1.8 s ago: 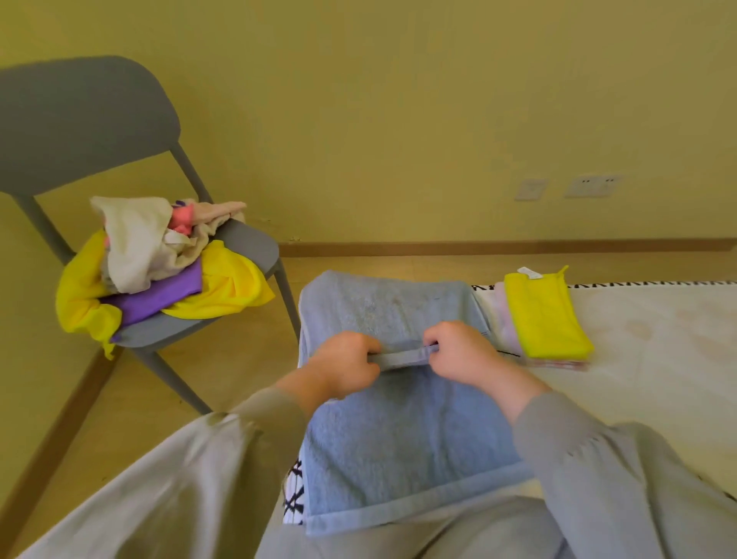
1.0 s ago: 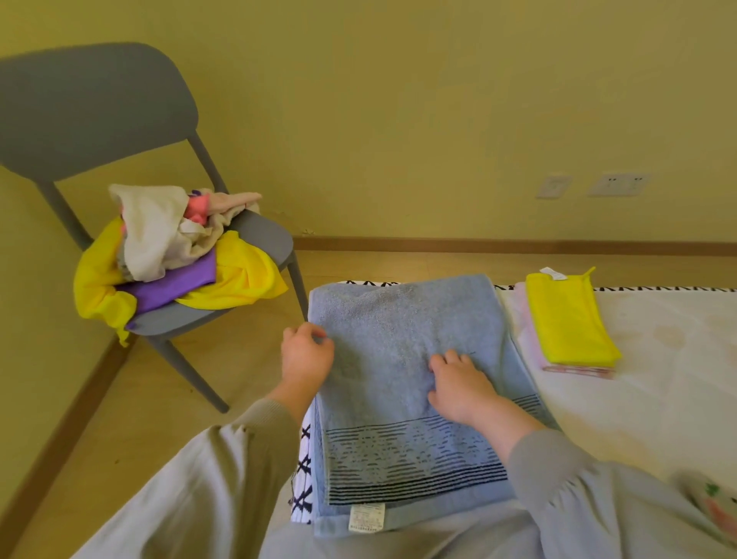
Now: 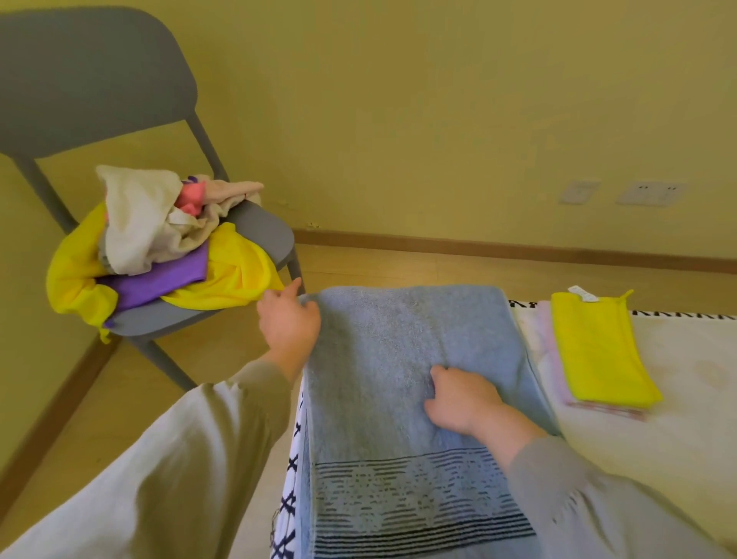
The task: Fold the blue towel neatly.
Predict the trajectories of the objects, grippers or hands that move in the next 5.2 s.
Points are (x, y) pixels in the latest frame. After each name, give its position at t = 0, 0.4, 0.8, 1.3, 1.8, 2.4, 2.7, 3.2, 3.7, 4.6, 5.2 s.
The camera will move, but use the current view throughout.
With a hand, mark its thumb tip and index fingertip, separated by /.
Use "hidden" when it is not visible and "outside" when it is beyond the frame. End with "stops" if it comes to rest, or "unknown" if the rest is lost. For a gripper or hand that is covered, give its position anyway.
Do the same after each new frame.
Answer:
blue towel with dark stripes: (415, 406) (436, 407) (432, 408) (426, 406) (418, 373) (419, 384) (420, 392) (421, 397) (422, 399) (426, 400) (419, 394)
left hand: (301, 302)/(293, 281) (406, 353)/(399, 314) (405, 355)/(399, 317) (321, 312)/(307, 328) (319, 263)/(308, 251) (415, 413)/(411, 371) (409, 497)/(398, 451) (360, 486)/(358, 491) (351, 504)/(357, 504) (367, 503)/(345, 506) (376, 422)/(370, 368)
right hand: (427, 396)/(437, 392) (487, 313)/(496, 300) (519, 313)/(523, 314) (516, 318)/(514, 320) (513, 283)/(519, 276) (447, 402)/(442, 387) (450, 503)/(452, 464) (468, 463)/(463, 472) (473, 473)/(467, 484) (481, 493)/(477, 506) (432, 437)/(431, 399)

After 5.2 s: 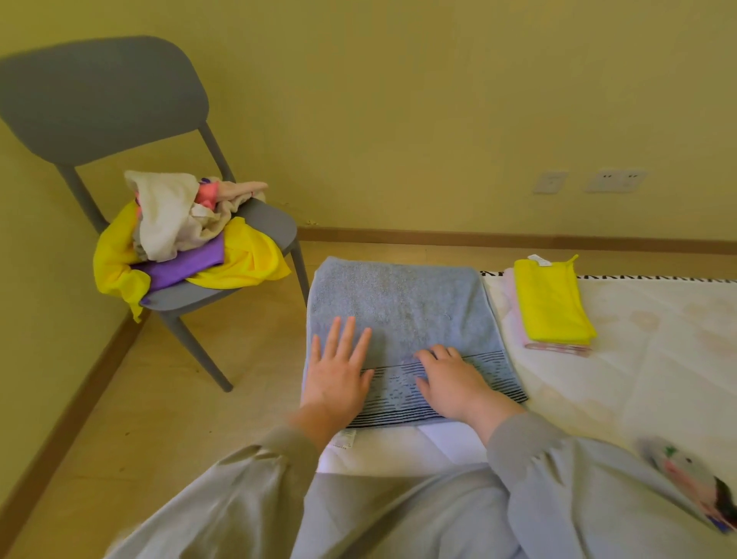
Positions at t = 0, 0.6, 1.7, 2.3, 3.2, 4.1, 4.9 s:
blue towel with dark stripes: (405, 340) (406, 343) (388, 338) (397, 333) (204, 388) (257, 368) (326, 367)
left hand: (371, 362)/(365, 320) (410, 387)/(412, 348) (403, 377)/(392, 322) (310, 227)/(298, 158) (201, 321)/(172, 290) outside (14, 165)/(46, 169)
right hand: (416, 373)/(416, 347) (503, 366)/(523, 350) (460, 314)/(445, 293) (387, 131)/(308, 155) (346, 49)/(249, 97) (446, 156)/(466, 170) (484, 119)/(507, 133)

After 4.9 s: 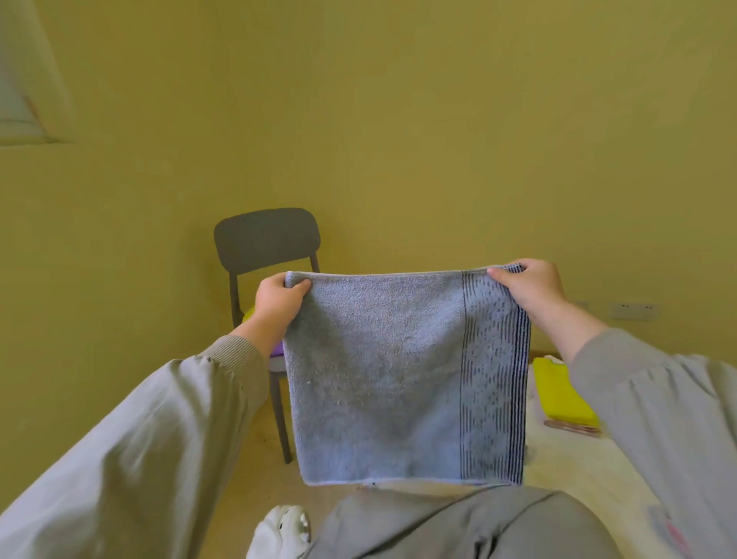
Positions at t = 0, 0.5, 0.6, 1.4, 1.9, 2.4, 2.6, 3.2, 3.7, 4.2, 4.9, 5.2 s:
blue towel with dark stripes: (407, 378) (434, 388) (434, 392) (440, 379) (441, 393) (441, 397) (442, 397) (441, 398) (441, 398) (441, 398) (445, 402) (443, 393)
left hand: (304, 277)/(310, 279) (365, 316)/(363, 326) (366, 321)/(366, 329) (377, 326)/(382, 325) (373, 395)/(380, 386) (368, 420)/(381, 409) (366, 421)/(381, 410) (384, 411)/(393, 390) (421, 405)/(417, 402) (424, 386)/(421, 371) (395, 386)/(370, 400) (383, 385)/(378, 384)
right hand: (483, 269)/(497, 275) (507, 318)/(507, 322) (504, 328)/(510, 336) (504, 337)/(503, 336) (520, 407)/(517, 402) (519, 422)/(520, 417) (525, 419)/(523, 415) (492, 412)/(497, 395) (480, 405)/(489, 404) (439, 388)/(442, 371) (472, 392)/(481, 376) (447, 394)/(454, 376)

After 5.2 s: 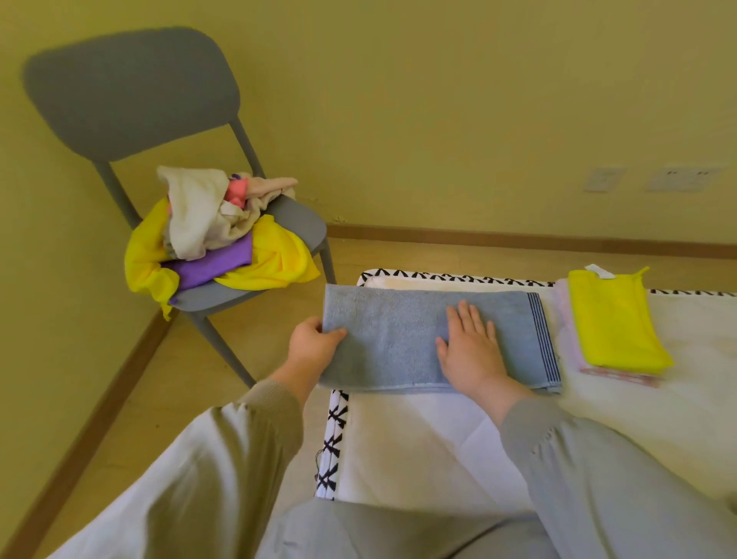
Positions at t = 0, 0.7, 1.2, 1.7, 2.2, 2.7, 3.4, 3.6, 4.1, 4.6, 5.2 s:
blue towel with dark stripes: (435, 339) (394, 315) (195, 522) hidden hidden hidden outside (435, 417) (417, 319) (420, 334) (422, 341)
left hand: (343, 327)/(337, 325) (360, 204)/(406, 179) (176, 75)/(209, 83) unknown
right hand: (440, 332)/(451, 301) (435, 208)/(441, 143) (331, 63)/(367, 45) unknown

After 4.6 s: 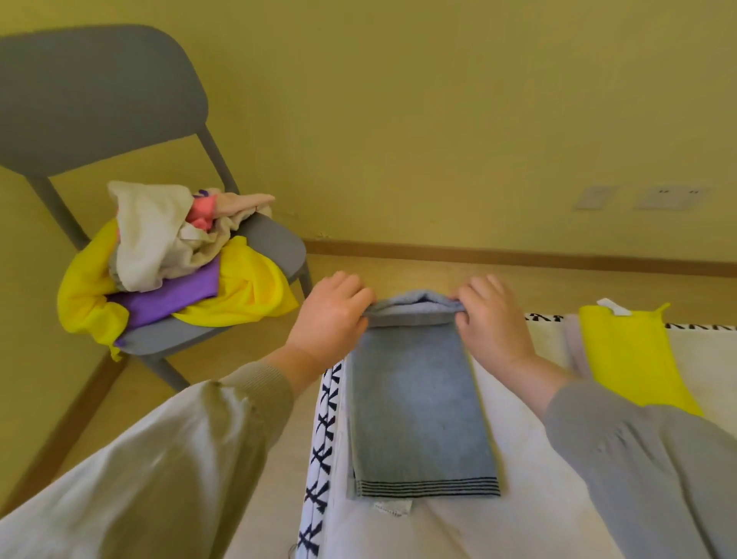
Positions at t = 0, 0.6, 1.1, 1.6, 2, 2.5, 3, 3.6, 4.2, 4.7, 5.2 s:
blue towel with dark stripes: (417, 394) (419, 400) (420, 398) (418, 400) (416, 393) (417, 391) (418, 405) (419, 410) (422, 425) (422, 431) (425, 413)
left hand: (358, 307)/(362, 305) (352, 319)/(349, 313) (362, 315)/(356, 299) (372, 313)/(372, 309) (360, 327)/(350, 286) (348, 309)/(353, 296) (346, 368)/(357, 353) (364, 355)/(369, 310) (373, 400)/(379, 379) (376, 405)/(373, 361) (355, 433)/(377, 398)
right hand: (469, 306)/(457, 303) (458, 325)/(457, 325) (458, 304)/(459, 294) (444, 318)/(436, 312) (453, 322)/(451, 290) (462, 302)/(456, 293) (474, 384)/(461, 359) (450, 352)/(434, 331) (464, 396)/(451, 371) (452, 408)/(442, 366) (480, 437)/(465, 403)

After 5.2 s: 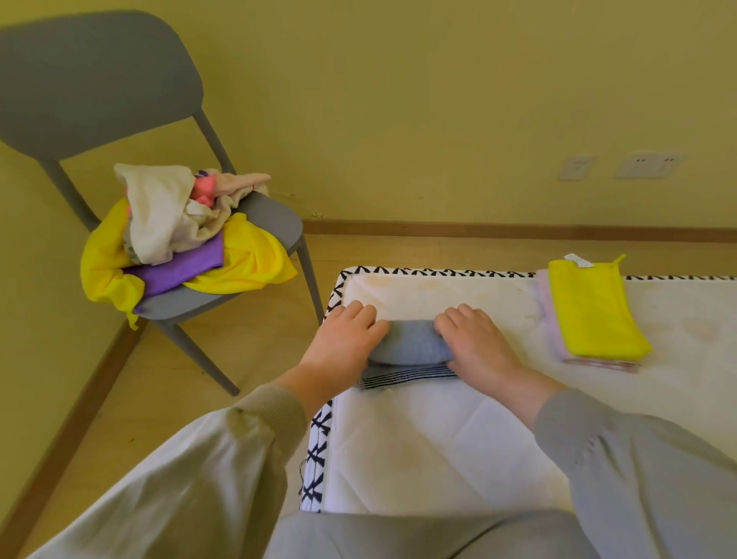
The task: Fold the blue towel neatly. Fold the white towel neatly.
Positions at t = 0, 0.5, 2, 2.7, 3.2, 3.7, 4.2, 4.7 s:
blue towel with dark stripes: (410, 350) (403, 364) (509, 310) (523, 312) (522, 313) (540, 309) (540, 309) hidden
left hand: (351, 373)/(370, 342) (389, 359)/(381, 330) (431, 343)/(406, 308) (432, 352)/(410, 309) (432, 351)/(409, 310) (396, 346)/(384, 310) (241, 320)/(241, 283) (128, 259)/(123, 239)
right hand: (460, 373)/(446, 344) (414, 347)/(417, 346) (499, 305)/(507, 303) (533, 299)/(529, 259) (493, 308)/(503, 276) (465, 308)/(468, 279) (304, 283)/(302, 248) (187, 247)/(191, 217)

